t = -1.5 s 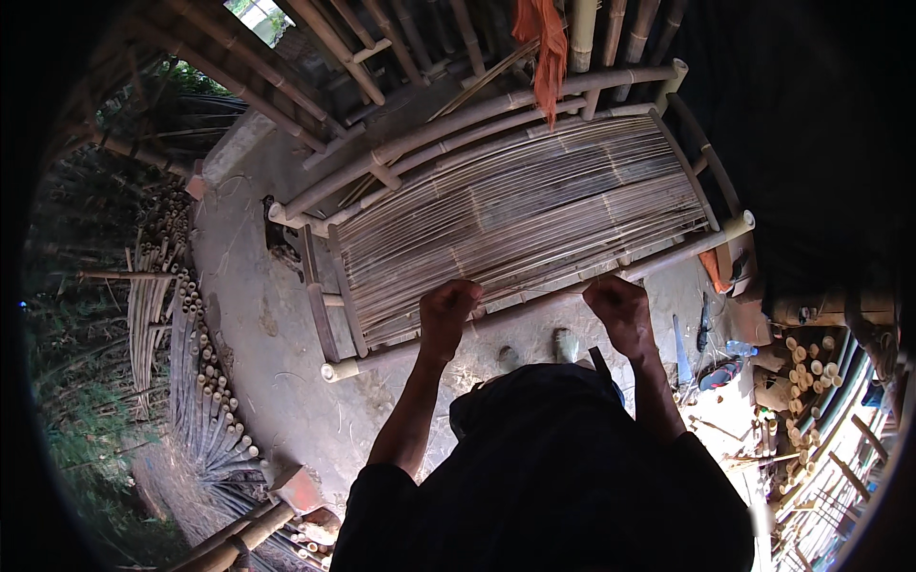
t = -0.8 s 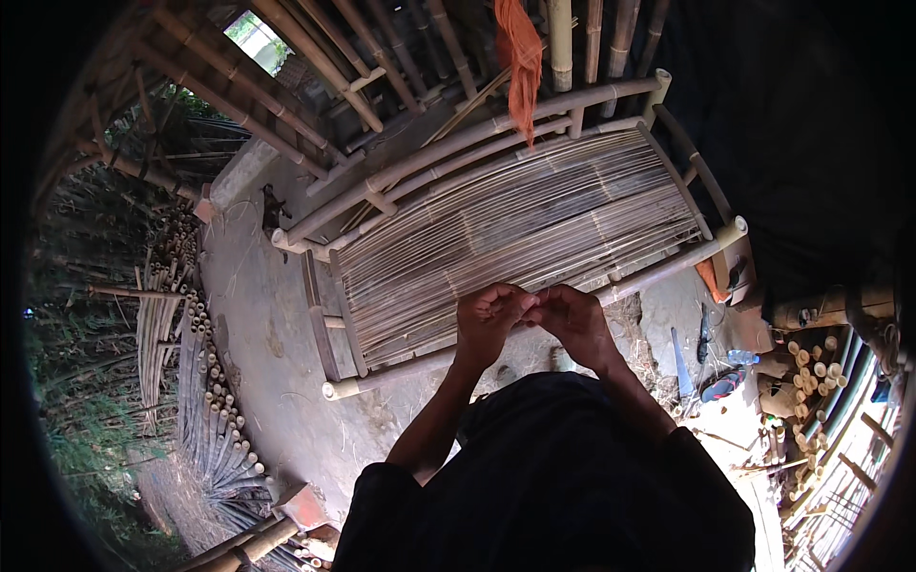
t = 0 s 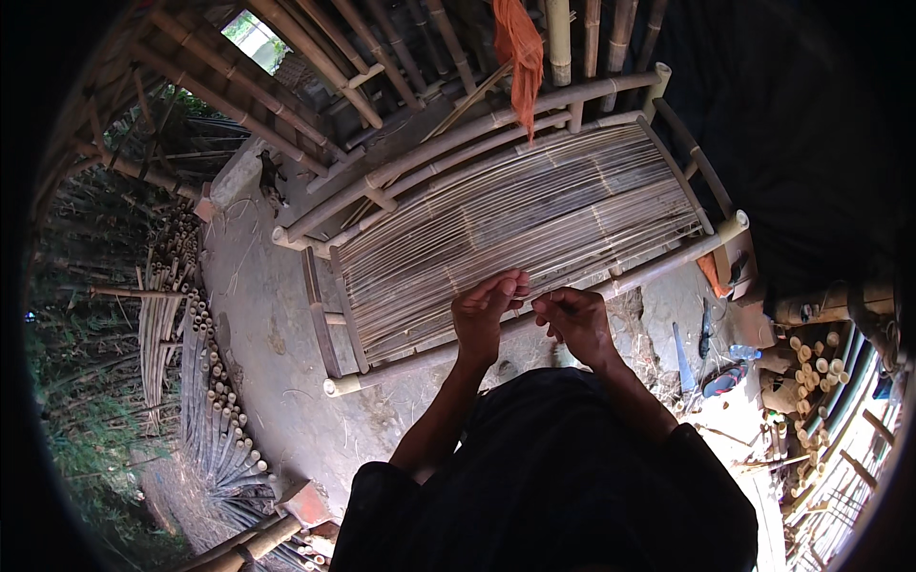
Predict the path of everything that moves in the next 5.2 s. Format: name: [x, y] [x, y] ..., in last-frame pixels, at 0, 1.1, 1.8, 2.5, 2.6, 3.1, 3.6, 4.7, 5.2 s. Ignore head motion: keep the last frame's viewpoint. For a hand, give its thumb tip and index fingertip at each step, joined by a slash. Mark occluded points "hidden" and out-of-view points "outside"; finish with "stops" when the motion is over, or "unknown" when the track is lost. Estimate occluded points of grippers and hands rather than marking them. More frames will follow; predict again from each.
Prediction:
thin orange string: [530, 297] [531, 302] [547, 310] [553, 312] [554, 311] [541, 312] [536, 320] [523, 324] [518, 327]
left hand: [508, 284]/[514, 271] [524, 296]/[512, 267] [544, 315]/[527, 277] [549, 317]/[532, 279] [551, 317]/[534, 280] [529, 302]/[517, 288] [520, 326]/[514, 322] [517, 324]/[515, 320] [519, 325]/[521, 327]
right hand: [537, 304]/[536, 307] [536, 314]/[536, 316] [547, 302]/[545, 304] [555, 302]/[554, 308] [557, 301]/[555, 307] [551, 325]/[553, 317] [551, 314]/[553, 316] [526, 326]/[533, 324] [523, 329]/[522, 321]

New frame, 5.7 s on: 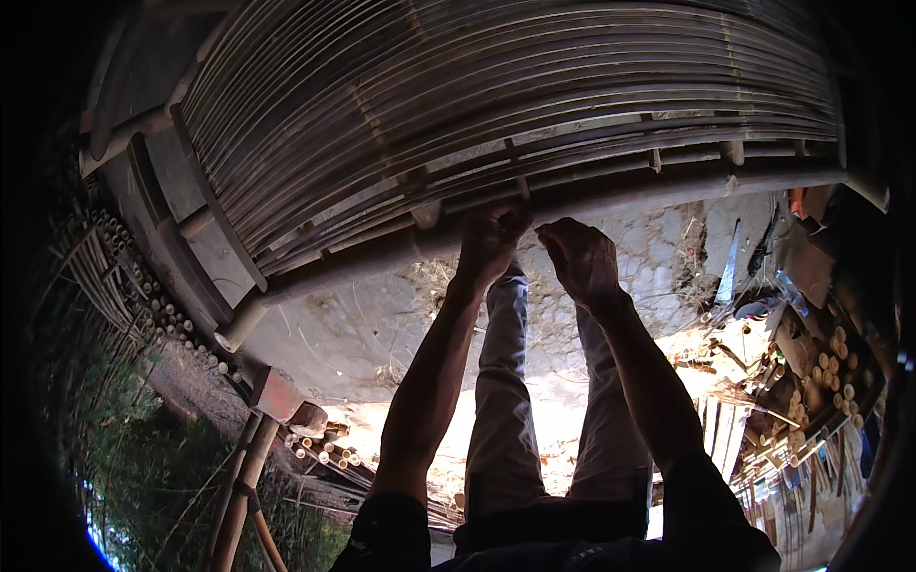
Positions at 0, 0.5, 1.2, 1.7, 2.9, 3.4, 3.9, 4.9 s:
thin orange string: [532, 223] [526, 209] [526, 212] [528, 214] [540, 259] [558, 202] [561, 219] hidden
left hand: [527, 218]/[525, 211] [524, 216]/[527, 210] [517, 216]/[517, 211] [523, 218]/[531, 208] [545, 278]/[545, 269] [532, 241]/[539, 197] [532, 237]/[535, 194] [533, 245]/[529, 196]
right hand: [541, 237]/[547, 231] [533, 217]/[534, 197] [535, 220]/[537, 211] [533, 216]/[534, 202] [541, 231]/[544, 244] [586, 201]/[588, 183] [574, 253]/[578, 252] [620, 243]/[608, 232]

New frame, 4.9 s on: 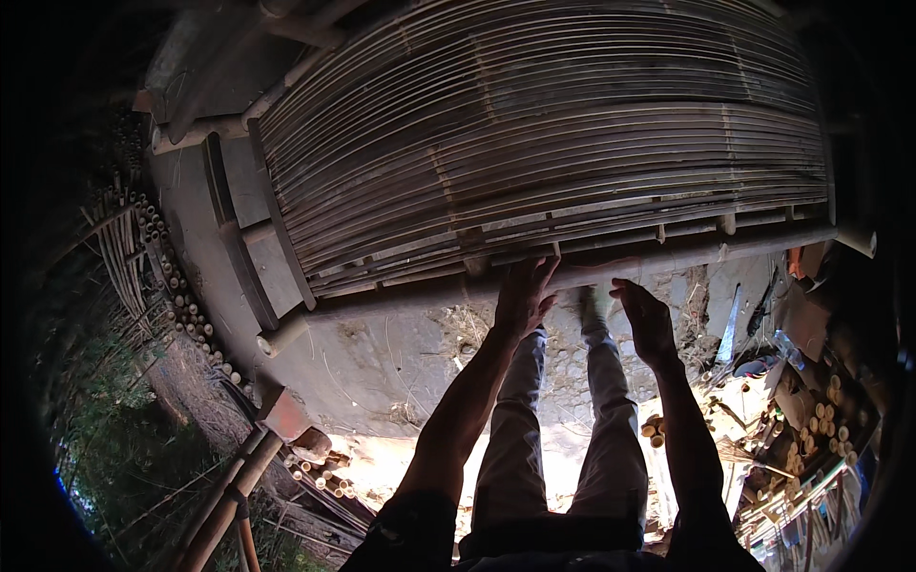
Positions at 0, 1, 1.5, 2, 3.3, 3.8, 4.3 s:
right hand: [626, 297]/[617, 290] [658, 394]/[659, 391] [724, 341]/[727, 340] unknown

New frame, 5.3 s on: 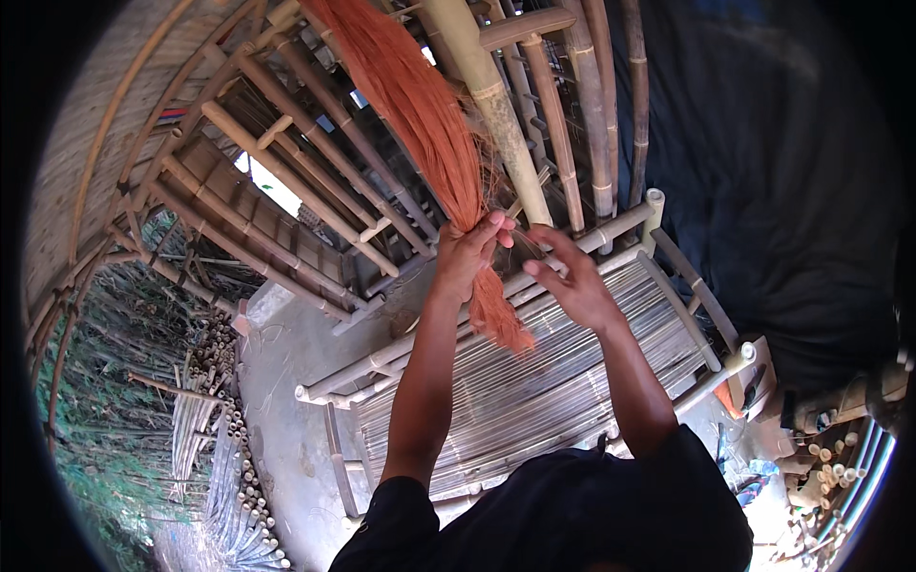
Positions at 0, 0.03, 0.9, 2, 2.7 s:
bundle of orange strings: [437, 140] [435, 137] [456, 165] [450, 293] [450, 293]
thin orange string: [521, 236] [511, 234] hidden [461, 526] [469, 536]
left hand: [501, 214]/[506, 223] [499, 214]/[504, 223] [504, 254]/[528, 250] [463, 528]/[466, 533] [457, 517]/[473, 505]
right hand: [535, 259]/[536, 243] [530, 256]/[529, 245] [662, 552]/[666, 557] [462, 513]/[459, 512] [475, 545]/[477, 550]

